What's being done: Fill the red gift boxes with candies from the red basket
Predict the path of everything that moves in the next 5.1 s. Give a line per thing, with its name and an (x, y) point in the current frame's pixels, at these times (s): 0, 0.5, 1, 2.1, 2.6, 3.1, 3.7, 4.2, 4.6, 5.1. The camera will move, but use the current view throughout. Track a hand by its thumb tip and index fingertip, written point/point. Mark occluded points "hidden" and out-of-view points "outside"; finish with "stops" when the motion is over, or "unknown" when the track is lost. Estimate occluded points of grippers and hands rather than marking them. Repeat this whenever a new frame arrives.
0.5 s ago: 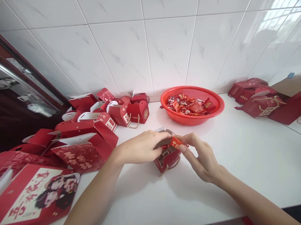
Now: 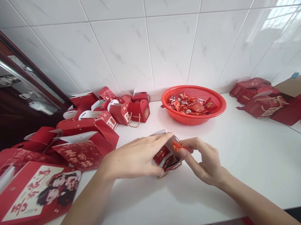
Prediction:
small red gift box with gold round emblem and rope handles: (167, 157) (168, 157) (166, 145) (171, 142) (171, 142) (170, 141) (174, 145) (169, 144) (169, 143) (168, 140)
orange-red wrapped candy: (177, 146) (171, 143) (166, 141) hidden hidden hidden hidden hidden hidden hidden
left hand: (163, 172)/(176, 142) (165, 175)/(175, 133) (162, 145)/(169, 121) (162, 135)/(172, 120) (166, 135)/(175, 132) (179, 142)/(175, 120) (173, 131)/(176, 128) (170, 134)/(165, 132) (170, 134)/(161, 134) (164, 126)/(158, 124)
right hand: (182, 149)/(181, 151) (178, 151)/(175, 146) (182, 142)/(177, 142) (180, 137)/(177, 131) (178, 137)/(177, 123) (177, 137)/(173, 132) (175, 139)/(172, 133) (175, 143)/(174, 124) (174, 141)/(174, 130) (183, 136)/(180, 124)

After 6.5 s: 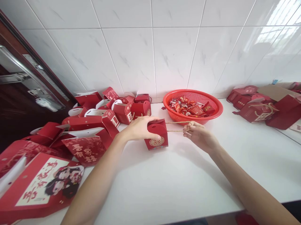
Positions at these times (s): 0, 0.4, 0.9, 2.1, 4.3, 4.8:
small red gift box with gold round emblem and rope handles: (157, 134) (166, 140) (168, 142) (175, 141) (245, 112) (245, 112)
left hand: (162, 138)/(161, 119) (168, 135)/(167, 124) (170, 137)/(167, 133) (170, 131)/(177, 113) (178, 159)/(188, 151) (161, 175)/(170, 160)
right hand: (188, 126)/(190, 129) (192, 127)/(186, 122) (180, 136)/(177, 127) (171, 126)/(173, 127) (224, 122)/(221, 119) unknown

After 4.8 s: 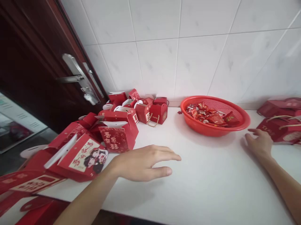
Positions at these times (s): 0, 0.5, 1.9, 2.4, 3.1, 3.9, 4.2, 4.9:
red floral gift box with gold characters: (114, 138) (114, 138) (184, 139) (182, 145) (182, 140) (196, 141) (191, 140) (190, 141)

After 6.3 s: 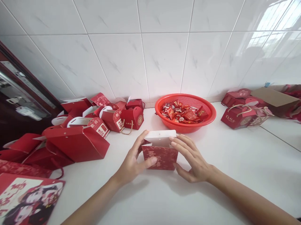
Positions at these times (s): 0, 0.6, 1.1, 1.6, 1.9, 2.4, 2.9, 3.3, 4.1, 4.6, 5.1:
dark red candy packet with gold print: hidden hidden hidden hidden hidden hidden hidden (170, 102) (141, 149) stops
left hand: (155, 156)/(147, 132) (155, 163)/(139, 137) (157, 165)/(148, 141) (157, 166)/(151, 143) (157, 165)/(152, 144) (157, 165)/(152, 143) (157, 166)/(152, 144) (157, 167)/(152, 144) (141, 143)/(146, 141) stops
right hand: (178, 161)/(171, 144) (182, 154)/(181, 136) (178, 105)/(175, 103) unknown

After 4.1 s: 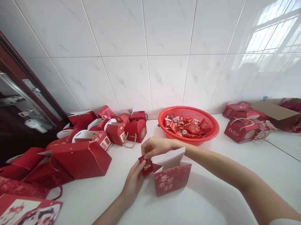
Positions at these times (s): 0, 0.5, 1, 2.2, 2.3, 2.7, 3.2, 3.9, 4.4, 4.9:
dark red candy packet with gold print: (146, 166) (146, 164) (146, 163) (145, 156) (145, 155) (146, 155) (146, 156) (146, 156) (140, 155) (141, 155)
right hand: (144, 158)/(146, 157) (174, 128)/(177, 123) (184, 135)/(179, 130) (145, 144)/(144, 145) (153, 125)/(152, 126) (176, 131)/(177, 129) (179, 129)/(179, 127) (181, 121)/(180, 118) (180, 124)/(181, 123) (178, 129)/(179, 124)

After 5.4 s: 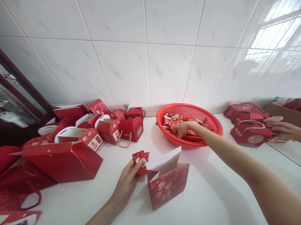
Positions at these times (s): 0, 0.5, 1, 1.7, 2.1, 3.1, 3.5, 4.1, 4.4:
dark red candy packet with gold print: (138, 158) (138, 159) (138, 159) (137, 159) (137, 159) (136, 159) (135, 160) (130, 166) (126, 163)
red candy packet with round white emblem: (143, 163) (144, 164) (144, 164) (144, 163) (143, 163) (144, 163) (143, 164) (140, 168) (137, 166)
maroon candy packet with white picture: hidden hidden hidden hidden hidden (170, 116) (173, 118) (170, 163) hidden
left hand: (143, 160)/(147, 156) (143, 160)/(147, 155) (142, 160)/(147, 156) (142, 160)/(146, 156) (142, 159)/(146, 156) (144, 162)/(143, 154) (143, 162)/(143, 155) (139, 167)/(139, 162) (136, 165)/(135, 159)
right hand: (180, 141)/(175, 135) (180, 125)/(183, 122) (182, 120)/(182, 117) (171, 135)/(171, 133) (171, 127)/(175, 126) (168, 114)/(177, 118) (171, 115)/(176, 120) (167, 163)/(171, 165) (168, 161)/(170, 162)

